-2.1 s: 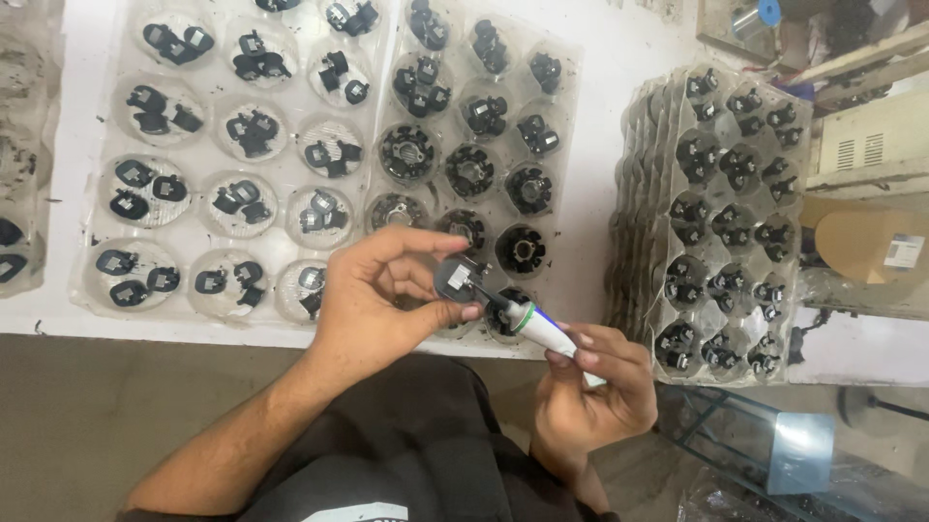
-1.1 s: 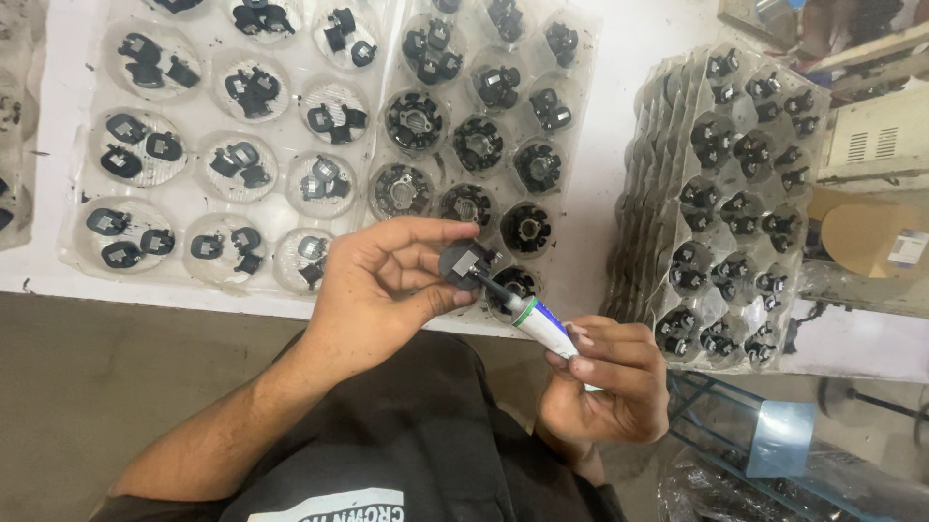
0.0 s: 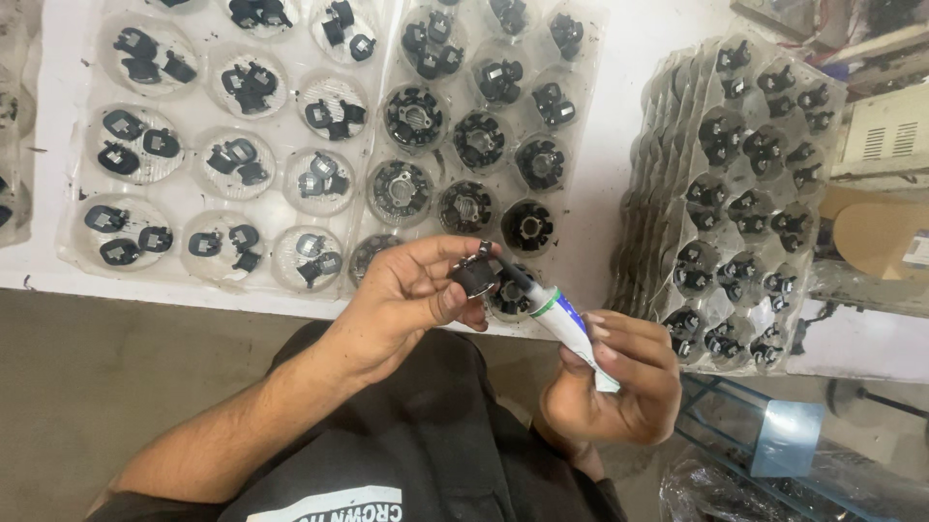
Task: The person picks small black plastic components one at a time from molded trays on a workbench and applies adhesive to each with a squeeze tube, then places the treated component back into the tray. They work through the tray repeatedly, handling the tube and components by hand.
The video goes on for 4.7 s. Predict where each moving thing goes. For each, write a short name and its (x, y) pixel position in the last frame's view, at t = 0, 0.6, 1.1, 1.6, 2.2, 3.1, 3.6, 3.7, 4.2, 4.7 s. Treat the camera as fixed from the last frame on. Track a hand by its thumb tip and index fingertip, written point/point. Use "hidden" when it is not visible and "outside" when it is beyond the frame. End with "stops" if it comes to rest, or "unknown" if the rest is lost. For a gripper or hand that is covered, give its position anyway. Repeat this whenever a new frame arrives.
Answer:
white adhesive squeeze tube: (563, 323) (551, 314) (571, 282) (619, 283) (595, 262) (565, 256) (560, 289) (561, 304) (569, 339) (583, 345)
small black plastic component: (475, 273) (477, 269) (464, 215) outside outside hidden hidden hidden hidden hidden
small black plastic component: hidden hidden hidden hidden hidden (416, 67) (477, 201) (485, 222) (496, 263) (508, 271)
left hand: (461, 292)/(485, 249) (463, 286)/(493, 253) (456, 226)/(465, 190) outside outside (398, 50)/(425, 47) (476, 233)/(482, 170) (481, 249)/(491, 190) (490, 289)/(507, 229) (498, 296)/(520, 239)
right hand: (571, 334)/(603, 349) (556, 319)/(587, 334) (578, 292)/(609, 306) (626, 290)/(651, 301) (600, 274)/(627, 279) (592, 267)/(603, 255) (570, 303)/(598, 317) (569, 318)/(597, 337) (578, 353)/(605, 375) (594, 352)/(621, 377)

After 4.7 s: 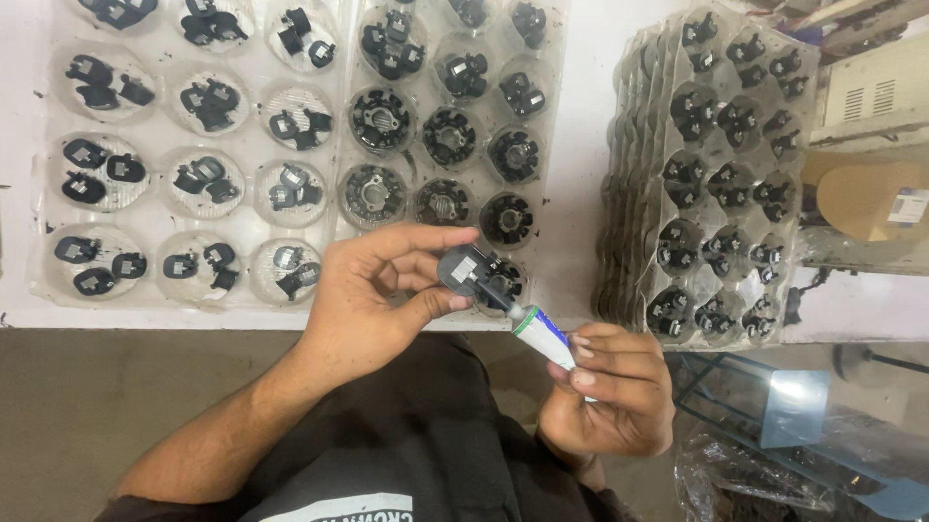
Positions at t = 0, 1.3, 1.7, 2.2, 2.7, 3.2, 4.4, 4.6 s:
white adhesive squeeze tube: (544, 336) (553, 319) (545, 309) (575, 272) (553, 243) (541, 237) (626, 289) (667, 301)
small black plastic component: (463, 268) (481, 277) (476, 266) (403, 24) hidden hidden hidden hidden
small black plastic component: hidden hidden hidden hidden hidden hidden (504, 206) (553, 219)
left hand: (456, 294)/(472, 235) (469, 295)/(489, 255) (460, 280)/(487, 252) (403, 48)/(393, 2) unknown
right hand: (557, 343)/(583, 366) (569, 324)/(586, 347) (560, 314)/(579, 334) (587, 282)/(612, 297) (561, 255)/(584, 258) (554, 251)/(574, 250) (628, 305)/(656, 299) (659, 317)/(691, 319)

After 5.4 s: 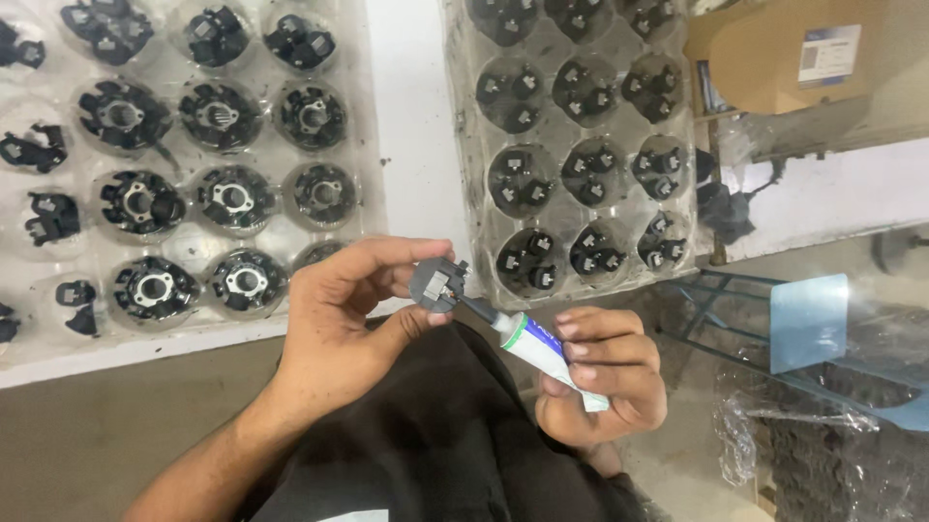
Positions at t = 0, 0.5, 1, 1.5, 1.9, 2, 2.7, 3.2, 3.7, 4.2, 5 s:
white adhesive squeeze tube: (537, 347) (499, 352) (483, 348) (496, 328) (481, 323) (483, 320) (474, 287) (399, 262) (355, 252) (352, 239) (356, 254)
small black plastic component: (437, 284) (395, 291) (366, 287) (385, 293) (399, 290) (398, 288) (325, 202) hidden hidden hidden hidden
left hand: (438, 312)/(441, 247) (397, 324)/(395, 255) (373, 319)/(363, 249) (387, 322)/(394, 254) (389, 314)/(410, 262) (389, 313)/(406, 261) (322, 227)/(313, 181) unknown
right hand: (549, 362)/(583, 367) (505, 362)/(540, 369) (495, 366)/(525, 368) (501, 351)/(544, 352) (484, 333)/(524, 341) (488, 329)/(526, 340) (483, 299)/(521, 302) (410, 268)/(439, 269) (366, 258)/(389, 259) (363, 248)/(381, 244) (369, 266)/(384, 262)

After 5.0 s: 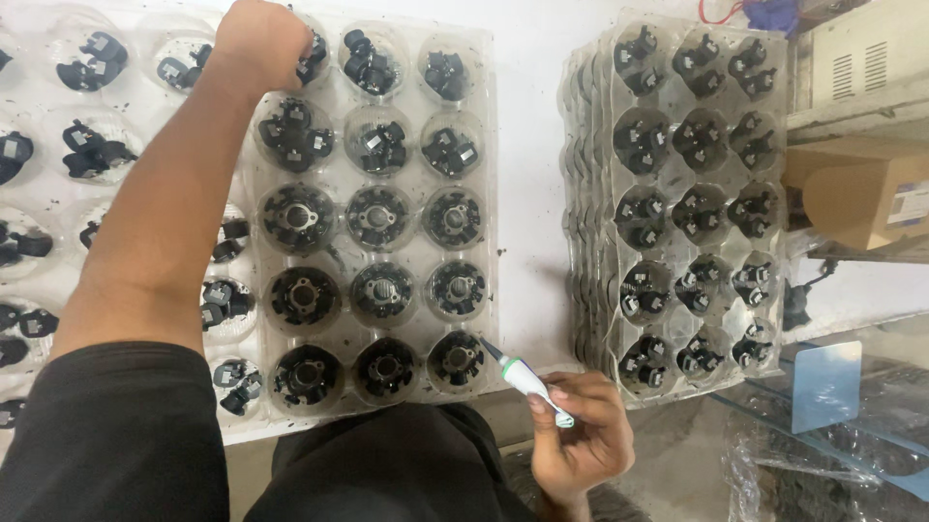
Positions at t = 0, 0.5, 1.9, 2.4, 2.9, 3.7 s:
white adhesive squeeze tube: (525, 381) (527, 376) (441, 500) (442, 505) (442, 498) (459, 478)
small black plastic component: hidden (290, 136) (341, 435) (352, 433) (357, 417) (388, 419)
left hand: (299, 84)/(305, 52) (302, 167)/(280, 120) (347, 457)/(343, 402) (355, 457)/(352, 400) (367, 447)/(362, 386) (375, 445)/(400, 389)
right hand: (536, 391)/(558, 395) (541, 384)/(567, 382) (444, 512)/outside (451, 519)/outside (457, 511)/outside (470, 491)/outside

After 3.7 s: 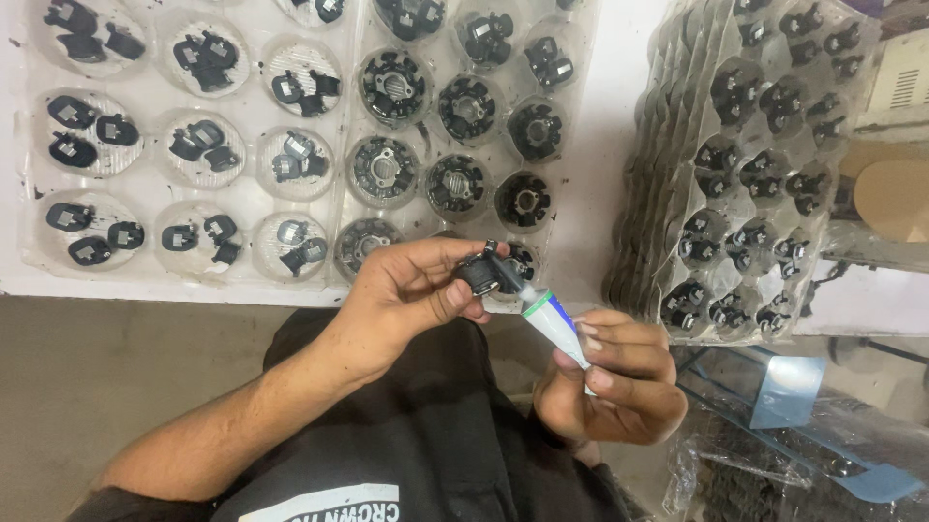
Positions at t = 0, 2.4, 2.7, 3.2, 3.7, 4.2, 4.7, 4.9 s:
white adhesive squeeze tube: (556, 325) (595, 287) (599, 305) (591, 321) (569, 317) (572, 314) (595, 358) (595, 356)
small black plastic component: hidden hidden hidden (484, 38) (467, 46) (475, 212) (521, 268) (523, 276)
left hand: (469, 289)/(493, 249) (470, 17)/outside (466, 52)/(491, 40) (474, 42)/(498, 29) (466, 62)/(460, 29) (474, 236)/(482, 188) (511, 290)/(539, 234) (516, 295)/(543, 241)
right hand: (565, 338)/(602, 368) (612, 297)/(644, 312) (621, 317)/(648, 328) (608, 331)/(632, 339) (581, 329)/(607, 325) (577, 326)/(607, 325) (604, 377)/(633, 387) (604, 372)/(630, 382)

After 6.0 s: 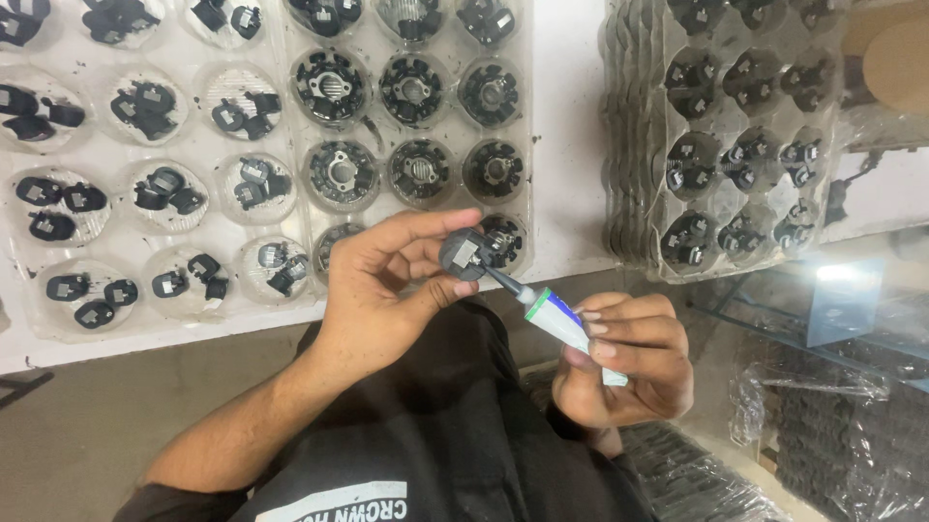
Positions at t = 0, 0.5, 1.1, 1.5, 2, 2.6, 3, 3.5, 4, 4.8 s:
white adhesive squeeze tube: (559, 322) (566, 319) (555, 312) (602, 294) (626, 284) (678, 240) (691, 242) (658, 237) (721, 266) (724, 273)
small black plastic component: (464, 254) (487, 276) (476, 271) (428, 171) hidden hidden hidden hidden hidden hidden
small black plastic component: hidden hidden hidden hidden hidden hidden (378, 9) (438, 141) (627, 229) (636, 239)
left hand: (469, 283)/(472, 215) (478, 298)/(498, 246) (458, 283)/(492, 251) (423, 200)/(423, 155) unknown
right hand: (578, 328)/(605, 341) (585, 332)/(614, 347) (571, 321)/(598, 335) (615, 305)/(647, 318) (645, 295)/(671, 305) (698, 248)/(725, 259) (702, 247)/(736, 251) (678, 238)/(707, 221) (723, 273)/(772, 282) (729, 269)/(781, 287)

